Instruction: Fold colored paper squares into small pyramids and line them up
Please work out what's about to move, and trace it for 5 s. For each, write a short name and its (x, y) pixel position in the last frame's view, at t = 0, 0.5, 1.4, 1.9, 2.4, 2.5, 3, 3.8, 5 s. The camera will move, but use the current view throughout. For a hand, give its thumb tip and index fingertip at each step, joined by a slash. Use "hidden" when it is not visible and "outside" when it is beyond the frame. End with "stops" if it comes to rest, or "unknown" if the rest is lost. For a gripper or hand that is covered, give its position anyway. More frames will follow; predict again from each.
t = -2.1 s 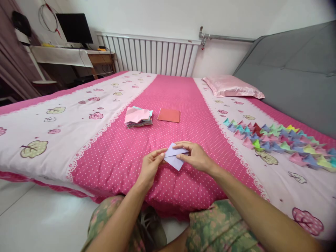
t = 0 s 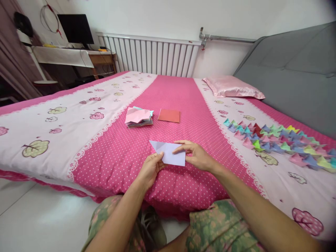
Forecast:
lavender origami paper: (170, 153) (169, 151) (166, 145) (160, 148) (169, 157) stops
left hand: (165, 153)/(168, 154) (167, 154)/(173, 154) (167, 152)/(167, 153) (155, 147)/(157, 155) (164, 149)/(165, 159) (165, 150)/(165, 159) (164, 150)/(164, 160) stops
right hand: (181, 157)/(173, 153) (176, 154)/(178, 156) (180, 148)/(179, 143) (164, 167)/(166, 158) (175, 149)/(173, 150) (173, 151)/(173, 150) (172, 151)/(173, 149) (171, 156)/(171, 148) (172, 154)/(170, 149)

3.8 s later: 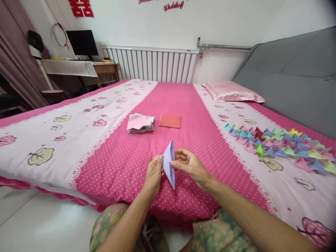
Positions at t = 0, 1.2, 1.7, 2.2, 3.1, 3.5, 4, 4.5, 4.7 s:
lavender origami paper: (170, 163) (169, 164) (175, 169) (179, 168) (176, 170) (171, 162) (173, 167) (175, 170) (175, 170)
left hand: (164, 156)/(166, 165) (163, 157)/(166, 165) (168, 159)/(168, 169) (171, 163)/(175, 153) (173, 165)/(176, 156) (165, 164)/(169, 151) (172, 165)/(172, 156) (177, 172)/(175, 160) (178, 173)/(175, 161)
right hand: (173, 163)/(173, 154) (174, 160)/(172, 155) (171, 167)/(171, 160) (180, 159)/(175, 152) (181, 162)/(173, 159) (181, 159)/(175, 156) (178, 167)/(176, 165) (178, 170)/(170, 155) (177, 170)/(171, 157)

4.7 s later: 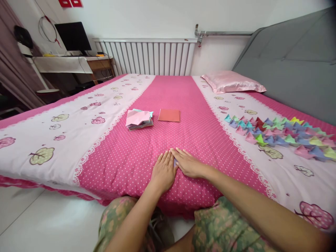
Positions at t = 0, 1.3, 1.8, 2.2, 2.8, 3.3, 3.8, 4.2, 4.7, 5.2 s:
lavender origami paper: (175, 163) (174, 158) (174, 158) (174, 158) (175, 158) (174, 158) (175, 156) (175, 157) (177, 161) (170, 148)
left hand: (178, 166)/(175, 154) (167, 162)/(171, 158) (167, 158)/(170, 159) (165, 160)/(169, 159) (167, 155)/(166, 156) (168, 157)/(168, 153) (174, 157)/(173, 157) (176, 157)/(177, 158) (177, 159)/(178, 158) (168, 151)/(169, 149)
right hand: (177, 163)/(171, 151) (183, 161)/(178, 155) (182, 160)/(178, 155) (181, 158)/(179, 157) (180, 156)/(183, 155) (181, 157)/(183, 159) (178, 151)/(179, 151) (179, 147)/(179, 153) (178, 149)/(180, 155) (172, 159)/(169, 150)

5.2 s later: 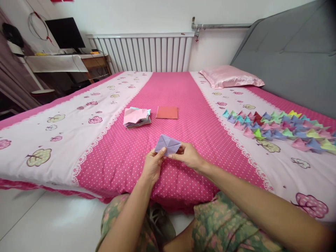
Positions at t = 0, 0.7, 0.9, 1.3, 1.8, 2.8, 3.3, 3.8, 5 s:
lavender origami paper: (167, 146) (171, 149) (171, 149) (170, 147) (170, 147) (171, 150) (170, 149) (170, 152) (168, 159)
left hand: (166, 148)/(166, 146) (168, 152)/(167, 149) (167, 152)/(167, 147) (164, 153)/(165, 145) (165, 152)/(165, 145) (162, 149)/(165, 149) (166, 150)/(162, 139) (167, 151)/(168, 148) (169, 153)/(172, 155)
right hand: (169, 156)/(167, 148) (180, 148)/(174, 147) (180, 147)/(174, 145) (183, 149)/(175, 142) (180, 148)/(175, 144) (175, 149)/(173, 146) (175, 148)/(177, 140) (177, 146)/(173, 144) (172, 154)/(175, 151)

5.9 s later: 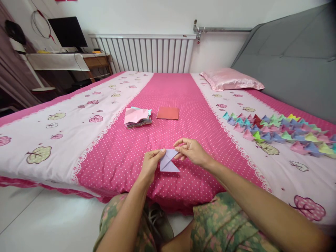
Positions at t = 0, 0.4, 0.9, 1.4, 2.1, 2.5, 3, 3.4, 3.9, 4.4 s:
lavender origami paper: (169, 160) (170, 160) (177, 158) (176, 155) (172, 152) (173, 150) (173, 152) (175, 159) (173, 156) (172, 154)
left hand: (167, 150)/(169, 156) (165, 149)/(169, 155) (167, 157)/(170, 141) (167, 157)/(173, 153) (169, 157)/(174, 156) (174, 158)/(176, 154) (175, 158)/(176, 158) (172, 154)/(172, 160) (169, 151)/(170, 160) (167, 150)/(171, 155)
right hand: (174, 148)/(174, 147) (173, 154)/(172, 145) (178, 148)/(176, 146) (175, 148)/(174, 147) (172, 154)/(170, 144) (171, 153)/(174, 151) (172, 153)/(174, 155) (175, 146)/(179, 151) (179, 140)/(179, 151) (176, 144)/(172, 147)

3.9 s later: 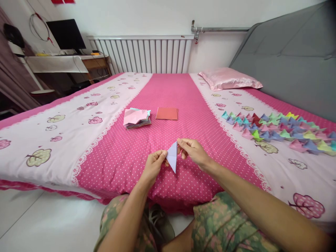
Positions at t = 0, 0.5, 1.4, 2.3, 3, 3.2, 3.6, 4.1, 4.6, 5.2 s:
left hand: (168, 152)/(170, 160) (166, 150)/(170, 156) (172, 153)/(178, 153) (166, 156)/(168, 152) (179, 161)/(181, 159) (180, 162)/(181, 163) (181, 162)/(182, 164) (175, 157)/(177, 162) (165, 152)/(169, 152) (166, 152)/(171, 153)
right hand: (178, 140)/(178, 151) (175, 144)/(171, 148) (174, 154)/(168, 153) (174, 161)/(163, 147) (173, 152)/(174, 152) (174, 149)/(175, 151) (174, 148)/(175, 149) (172, 154)/(170, 152) (175, 161)/(168, 155) (175, 161)/(166, 157)

